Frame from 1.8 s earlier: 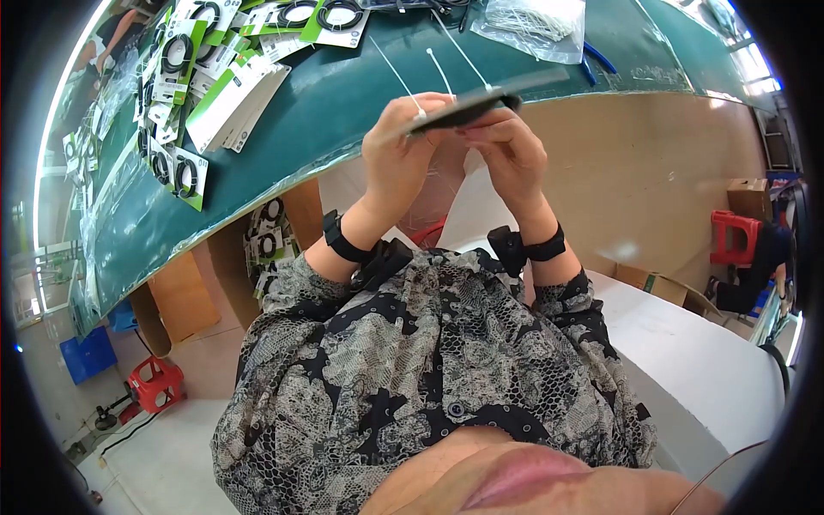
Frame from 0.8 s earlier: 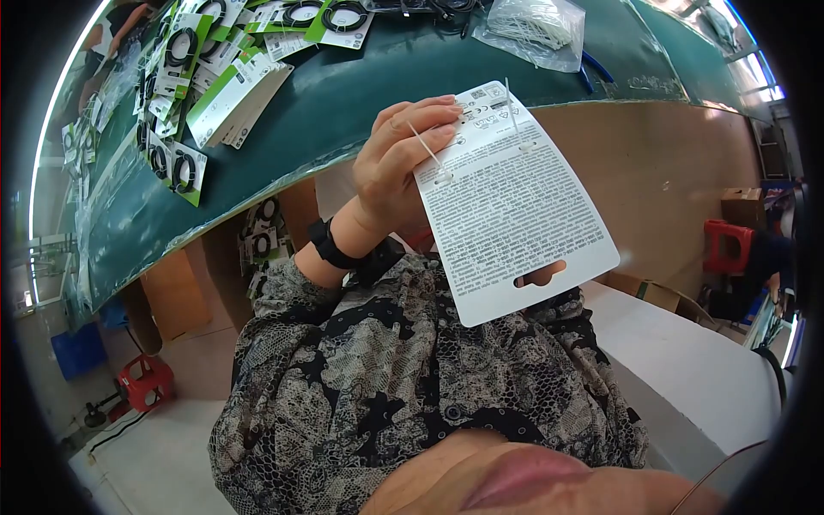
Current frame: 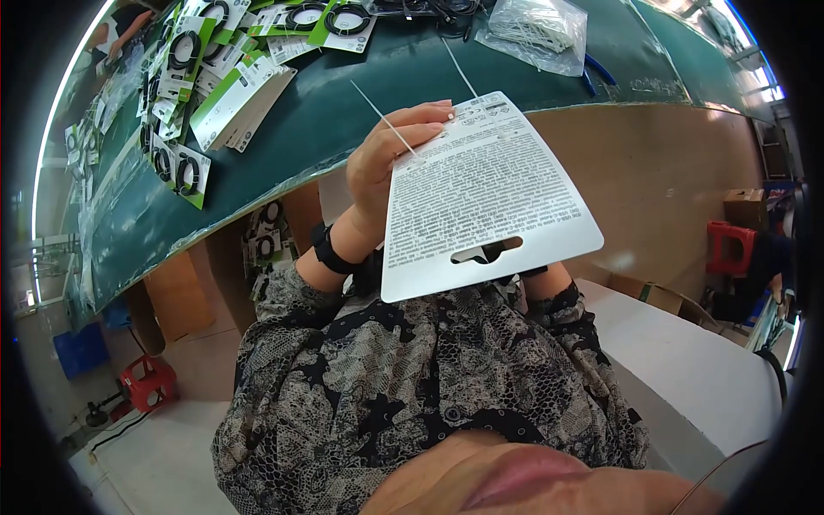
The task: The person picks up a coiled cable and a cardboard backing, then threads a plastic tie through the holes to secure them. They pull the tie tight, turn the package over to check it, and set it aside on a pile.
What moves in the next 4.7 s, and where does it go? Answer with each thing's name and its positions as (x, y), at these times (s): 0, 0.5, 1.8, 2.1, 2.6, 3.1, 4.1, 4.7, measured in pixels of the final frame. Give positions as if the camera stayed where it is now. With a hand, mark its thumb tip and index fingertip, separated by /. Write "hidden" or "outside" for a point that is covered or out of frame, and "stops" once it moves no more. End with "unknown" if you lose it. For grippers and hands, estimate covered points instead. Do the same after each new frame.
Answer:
cable package on green and white card: (487, 196) (457, 191) (467, 143) (411, 67) (400, 67) (403, 67) (417, 63) (433, 68)
white plastic zip tie: hidden hidden (490, 161) (452, 133) (435, 124) (428, 116) stops
left hand: (457, 165)/(439, 127) (443, 189)/(430, 129) (451, 161)/(435, 128) (429, 115)/(417, 95) (419, 115)/(406, 98) (418, 115)/(403, 100) (425, 122)/(404, 107) (425, 124)/(405, 113)
right hand: (466, 192)/(468, 165) (460, 211)/(456, 189) (501, 181)/(511, 166) (469, 125)/(485, 114) (449, 120)/(451, 114) (445, 114)/(442, 109) stops

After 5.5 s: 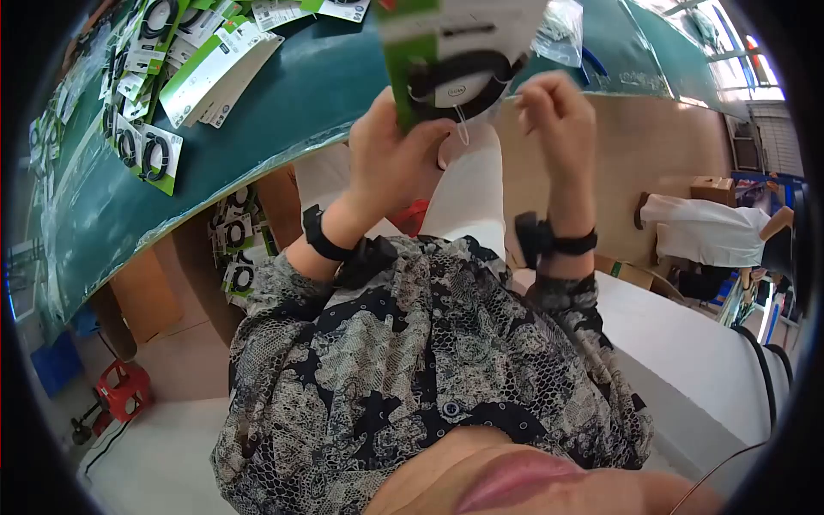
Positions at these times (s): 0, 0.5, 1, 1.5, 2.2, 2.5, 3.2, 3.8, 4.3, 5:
cable package on green and white card: (457, 58) (457, 82) (458, 78) (457, 80) (454, 92) (414, 61) outside outside stops
coiled black cable: hidden hidden hidden hidden hidden hidden hidden outside (456, 0) (464, 53)
left hand: (449, 130)/(443, 100) (451, 118)/(450, 93) (456, 117)/(456, 96) (452, 116)/(453, 97) (449, 130)/(448, 112) (402, 86)/(404, 75) outside (452, 7)/outside (436, 9)/(446, 2) (441, 63)/(450, 68)
right hand: (499, 107)/(500, 85) (471, 111)/(480, 75) (471, 119)/(471, 97) (459, 126)/(459, 106) (499, 70)/(473, 72) (498, 47)/(468, 47) (471, 62)/(468, 60) (472, 64)/(470, 61) (482, 32)/(477, 31) (492, 67)/(476, 57)

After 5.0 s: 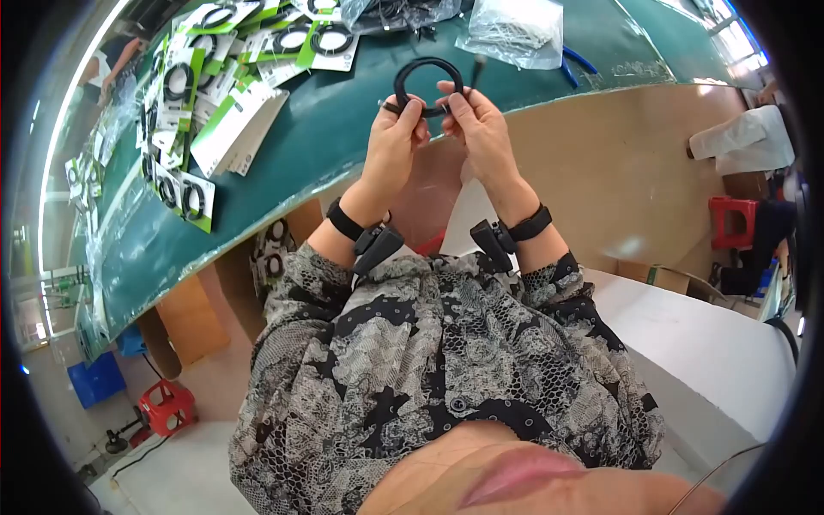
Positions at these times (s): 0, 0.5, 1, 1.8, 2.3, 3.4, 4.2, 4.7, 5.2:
coiled black cable: (429, 86) (398, 136) (399, 139) (400, 145) (404, 134) (440, 116) (441, 150) (446, 176) (435, 178)
left hand: (411, 100)/(422, 103) (370, 135)/(386, 144) (365, 141)/(384, 147) (364, 145)/(387, 150) (434, 167)/(451, 158) (379, 129)/(411, 133) (389, 136)/(405, 153) (408, 154)/(426, 175) (418, 168)/(430, 188)
right hand: (456, 94)/(442, 87) (431, 132)/(410, 126) (447, 130)/(426, 126) (445, 136)/(429, 141) (376, 166)/(382, 156) (492, 121)/(472, 121) (494, 135)/(475, 142) (487, 147)/(469, 165) (462, 147)/(450, 161)

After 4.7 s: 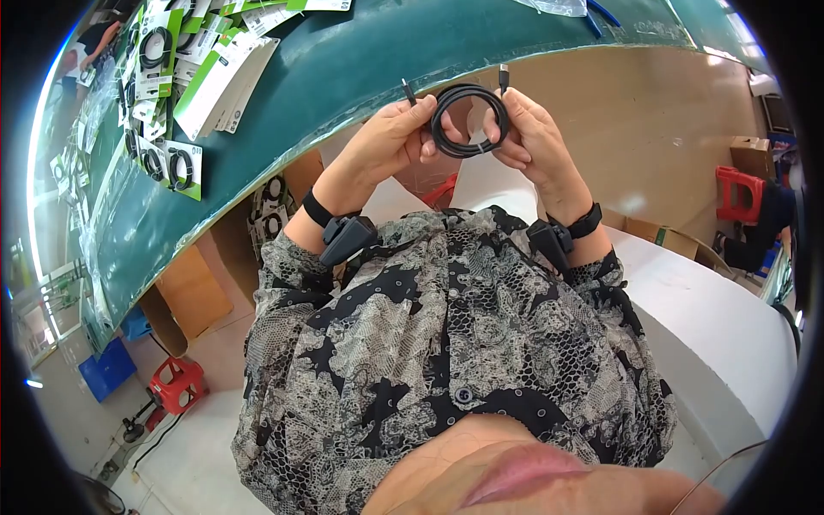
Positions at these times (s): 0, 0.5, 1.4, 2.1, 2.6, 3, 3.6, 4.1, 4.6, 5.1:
coiled black cable: (469, 120) (453, 123) (471, 185) (403, 118) (336, 62) (379, 50) (395, 72) (391, 70) (389, 73) (386, 63)
green and white backing card: (216, 80) (216, 80) (216, 80) (207, 85) (298, 51) (363, 55) (386, 76) (398, 74) (395, 73) (403, 61)
left hand: (424, 94)/(445, 118) (433, 110)/(447, 133) (447, 195)/(449, 175) (214, 96)/(232, 95) (325, 81)/(322, 76) (375, 80)/(376, 67) (386, 93)/(397, 88) (402, 100)/(407, 81) (394, 93)/(393, 82) (389, 79)/(384, 64)
right hand: (516, 89)/(494, 108) (483, 88)/(470, 103) (458, 156)/(450, 165) (417, 106)/(407, 109) (367, 69)/(366, 70) (402, 57)/(401, 56) (441, 75)/(423, 68) (425, 92)/(414, 83) (420, 89)/(414, 77) outside

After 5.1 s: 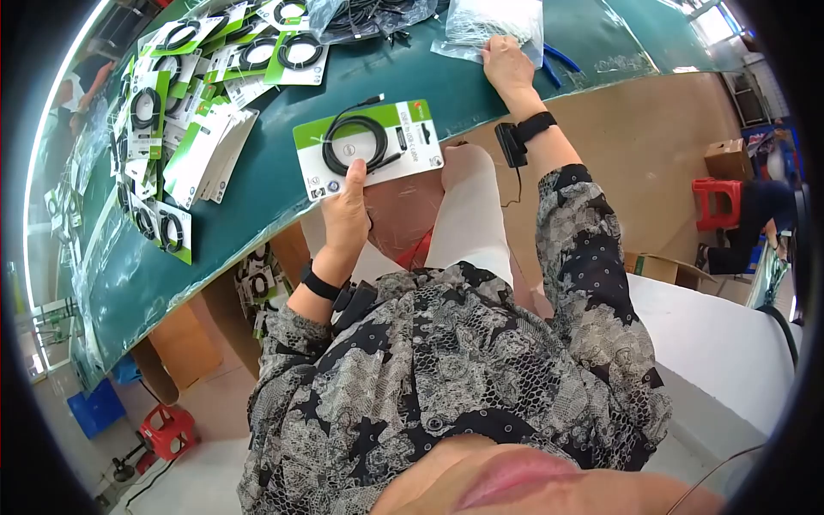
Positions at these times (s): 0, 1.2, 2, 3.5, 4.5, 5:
coiled black cable: (354, 144) (337, 113) (332, 121) (355, 131) (403, 140) (514, 177)
green and white backing card: (367, 147) (350, 113) (340, 118) (352, 152) (377, 152) (435, 221)
white plastic zip tie: hidden (386, 151) (378, 157) hidden hidden (403, 154)
left hand: (357, 161)/(352, 144) (321, 128)/(339, 119) (317, 136)/(338, 123) (360, 151)/(369, 139) (387, 164)/(374, 137) (416, 203)/(410, 174)
right hand: (486, 50)/(494, 50) (420, 159)/(418, 158) (411, 167)/(410, 167) (395, 156)/(380, 144) (414, 173)/(413, 172) (421, 212)/(417, 195)

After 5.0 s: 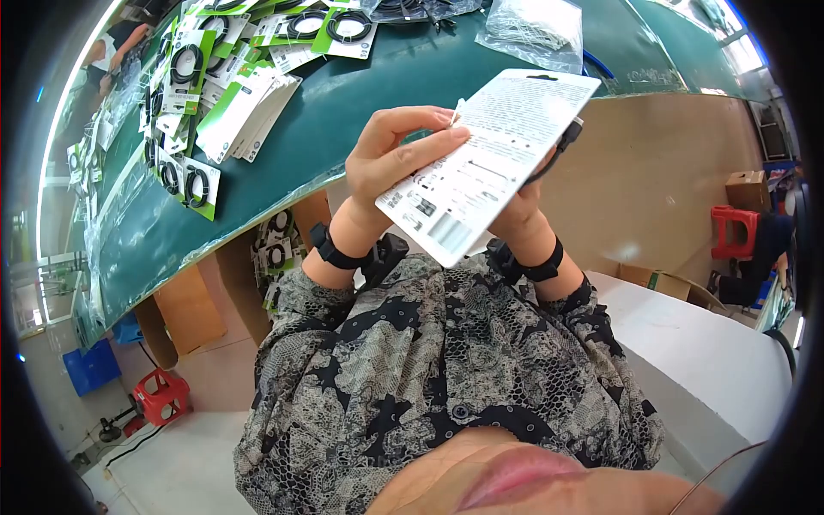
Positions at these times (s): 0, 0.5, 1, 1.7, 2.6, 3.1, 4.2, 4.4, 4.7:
coiled black cable: (554, 152) (567, 183) hidden hidden (453, 98) (453, 99) (431, 90) (445, 97) (456, 108)
green and white backing card: (492, 161) (502, 164) (511, 190) (505, 193) (447, 93) (442, 94) (433, 90) (457, 100) (467, 109)
white plastic zip tie: (457, 113) (446, 117) hidden hidden (488, 116) (470, 111) (445, 125) (454, 140) (459, 149)
left hand: (463, 163)/(463, 130) (473, 163)/(467, 128) (470, 189)/(471, 157) (466, 184)/(468, 155) (444, 125)/(437, 102) (444, 125)/(434, 105) (427, 118)/(423, 102) (434, 126)/(438, 111) (446, 134)/(450, 119)
right hand: (459, 182)/(458, 162) (440, 202)/(444, 188) (450, 237)/(438, 222) (463, 227)/(457, 202) (492, 128)/(495, 118) (487, 134)/(481, 121) (504, 118)/(502, 108) (514, 112)/(516, 93) (475, 132)/(476, 106)

